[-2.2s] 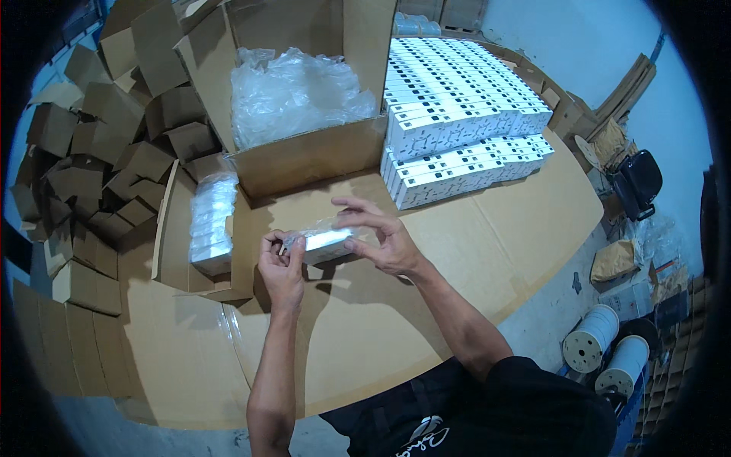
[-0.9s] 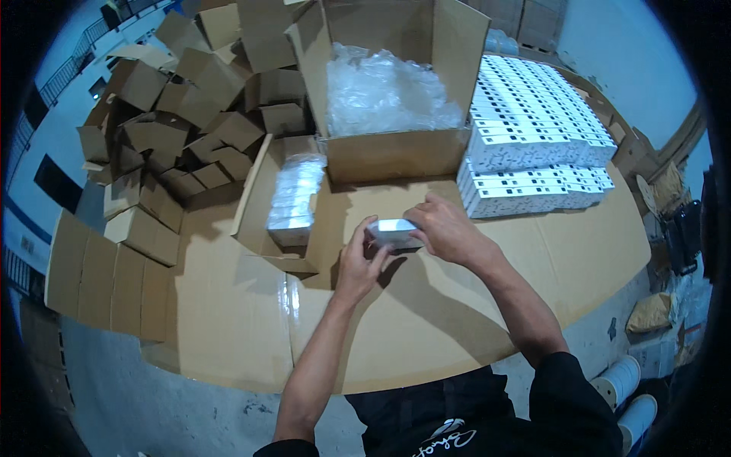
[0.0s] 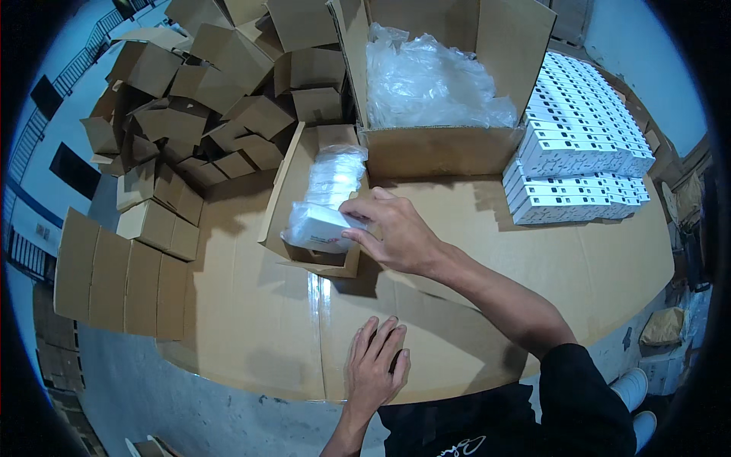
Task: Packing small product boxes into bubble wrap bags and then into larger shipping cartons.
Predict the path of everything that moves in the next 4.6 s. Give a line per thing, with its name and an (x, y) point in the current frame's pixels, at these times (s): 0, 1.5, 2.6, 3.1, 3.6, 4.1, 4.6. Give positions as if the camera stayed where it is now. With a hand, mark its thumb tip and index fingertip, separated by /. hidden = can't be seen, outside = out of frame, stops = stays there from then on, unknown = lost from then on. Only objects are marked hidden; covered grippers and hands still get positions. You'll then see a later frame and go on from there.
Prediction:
small white box in a clear plastic bag: (321, 227) (323, 242) stops
small white box with a red logo: hidden hidden (624, 209) (618, 235) (510, 232) (444, 192) (447, 199)
left hand: (403, 353)/(402, 329) (408, 329)/(404, 305) (422, 216)/(423, 199) (426, 218)/(428, 203) (450, 230)/(453, 219) (425, 208)/(421, 195) (429, 213)/(424, 192)
right hand: (348, 233)/(345, 211) (464, 265)/(462, 242) (624, 216)/(629, 201) (622, 244)/(624, 229) (522, 242)/(519, 223) (459, 211)/(464, 200) (464, 211)/(476, 194)

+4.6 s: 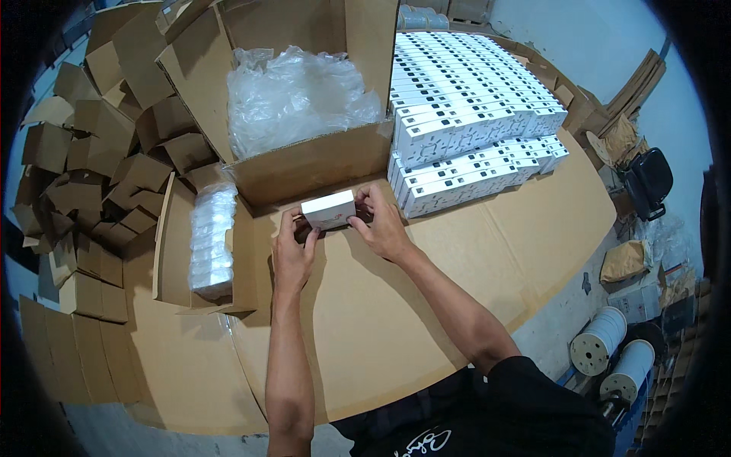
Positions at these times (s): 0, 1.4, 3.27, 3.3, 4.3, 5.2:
clear plastic bag: hidden hidden (351, 263) (351, 265) (356, 278) (351, 280)
left hand: (315, 230)/(304, 210) (288, 66)/(284, 51) (328, 265)/(321, 264) (328, 266)/(322, 266) (329, 266)/(328, 266) (308, 267)/(315, 277)
right hand: (351, 218)/(360, 198) (370, 250)/(367, 233) (363, 274)/(368, 265) (365, 270)/(370, 264) (378, 242)/(378, 246) (375, 250)/(377, 260)

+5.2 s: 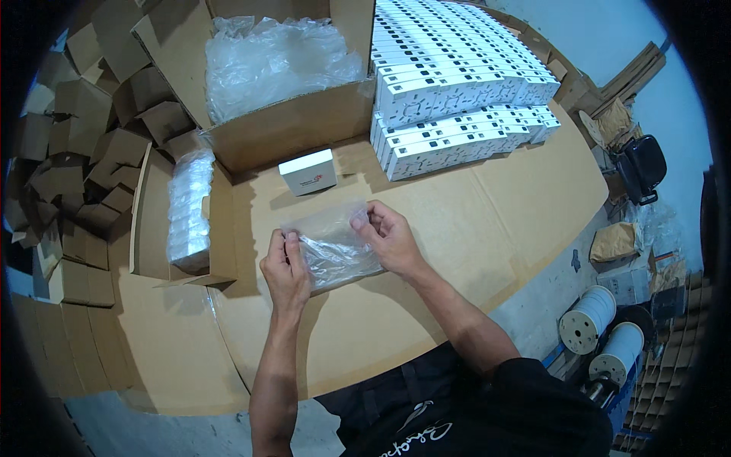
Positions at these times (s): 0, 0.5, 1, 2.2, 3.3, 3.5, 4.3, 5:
small white box with a red logo: (307, 173) (307, 173) (307, 173) (307, 173) (307, 173) (307, 173) (310, 172) (310, 157)
clear plastic bag: (333, 246) (333, 244) (332, 250) (326, 243) (329, 237) (329, 237) (316, 223) (313, 225)
left hand: (288, 233)/(296, 243) (329, 241)/(312, 223) (334, 246)/(315, 229) (330, 241)/(310, 227) (340, 257)/(313, 225) (337, 256)/(313, 224) (326, 251)/(302, 221) (323, 251)/(300, 221)
right hand: (358, 214)/(361, 224) (358, 219)/(357, 230) (341, 223)/(337, 204) (328, 220)/(319, 201) (314, 221)/(306, 221) (331, 250)/(303, 218) (333, 178)/(323, 153) (339, 161)/(348, 151)

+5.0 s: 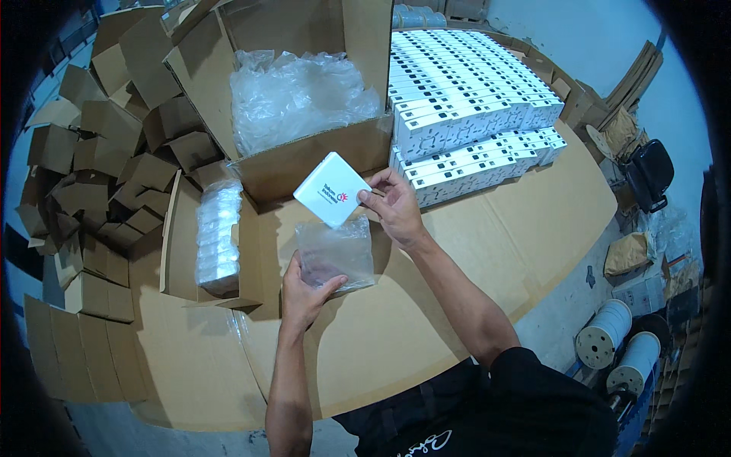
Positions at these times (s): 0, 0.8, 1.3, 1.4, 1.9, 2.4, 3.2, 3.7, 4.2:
small white box with a red logo: (332, 190) (339, 237) (334, 241) (336, 245) (341, 259) (344, 259) stops
left hand: (346, 278)/(323, 249) (338, 265)/(327, 253) (323, 253)/(321, 247) (323, 251)/(321, 245) (317, 250)/(317, 243) (309, 256)/(311, 250) (324, 261)/(321, 259) (319, 253)/(308, 255) (324, 260)/(312, 251)
right hand: (360, 193)/(368, 183) (355, 217)/(359, 208) (350, 239)/(347, 237) (351, 236)/(348, 234) (353, 236)/(344, 228) (357, 240)/(348, 237) (360, 250)/(361, 249) (361, 238)/(360, 219) (361, 258)/(349, 244)

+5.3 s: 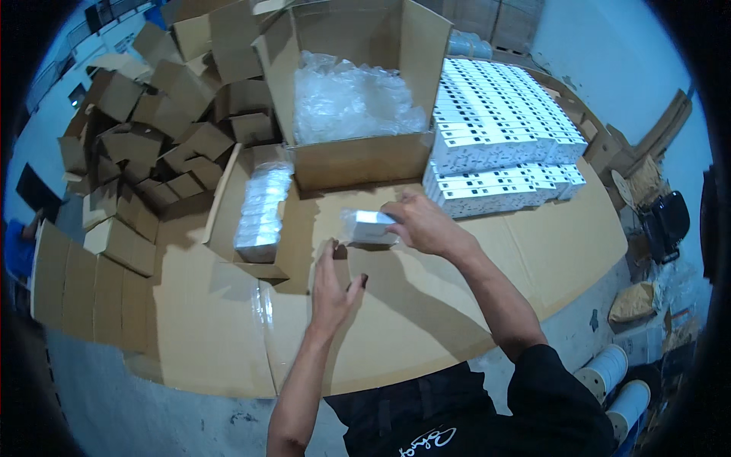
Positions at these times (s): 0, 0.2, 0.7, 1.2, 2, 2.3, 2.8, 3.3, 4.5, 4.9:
small white box with a red logo: (375, 227) (350, 207) (255, 229) (243, 246) (255, 257) stops
clear plastic bag: (370, 226) (345, 205) (251, 227) (240, 243) (252, 255) stops
small white box with a red logo: hidden hidden hidden hidden hidden hidden hidden (544, 196) (472, 216) (374, 214)
left hand: (362, 276)/(337, 242) (359, 312)/(340, 282) (339, 359)/(334, 341) (336, 359)/(333, 343) (336, 359)/(334, 343) (331, 357)/(324, 333) (358, 267)/(354, 244) (360, 227)/(358, 210) (367, 225)/(368, 213) (351, 213)/(358, 212)
right hand: (391, 232)/(386, 218) (373, 215)/(370, 197) (282, 234)/(280, 218) (264, 252)/(253, 239) (281, 264)/(267, 256) (318, 259)/(298, 238) (478, 219)/(471, 197) (543, 207)/(546, 189) (485, 226)/(483, 208) (389, 224)/(385, 206)

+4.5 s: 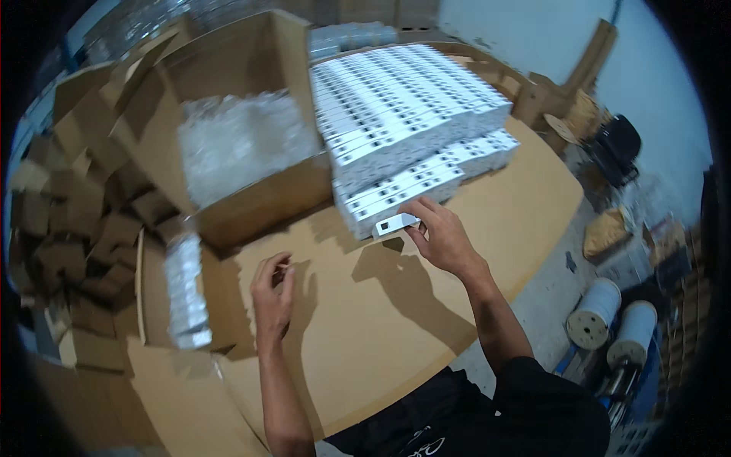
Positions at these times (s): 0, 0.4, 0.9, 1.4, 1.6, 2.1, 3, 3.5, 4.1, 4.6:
small white box with a red logo: (396, 224) (291, 256) (284, 249) (286, 254) (284, 252) stops
small white box with a red logo's clear plastic bag: hidden hidden hidden hidden hidden hidden (225, 123) (215, 126) (308, 304) (310, 289)
left hand: (288, 270)/(286, 256) (268, 264)/(275, 260) (272, 270)/(259, 253) (278, 272)/(261, 256) (270, 264)/(256, 254) (239, 193)/(233, 189) (235, 116)/(231, 124) (197, 134)/(204, 131) (295, 295)/(285, 285) (293, 297)/(293, 293)
right hand: (412, 232)/(404, 215) (308, 264)/(298, 247) (306, 252)/(310, 238) (311, 259)/(311, 239) (323, 261)/(318, 237) (332, 269)/(325, 247) (323, 268)/(320, 249) (328, 259)/(326, 245) (324, 300)/(326, 296) (334, 284)/(337, 284)

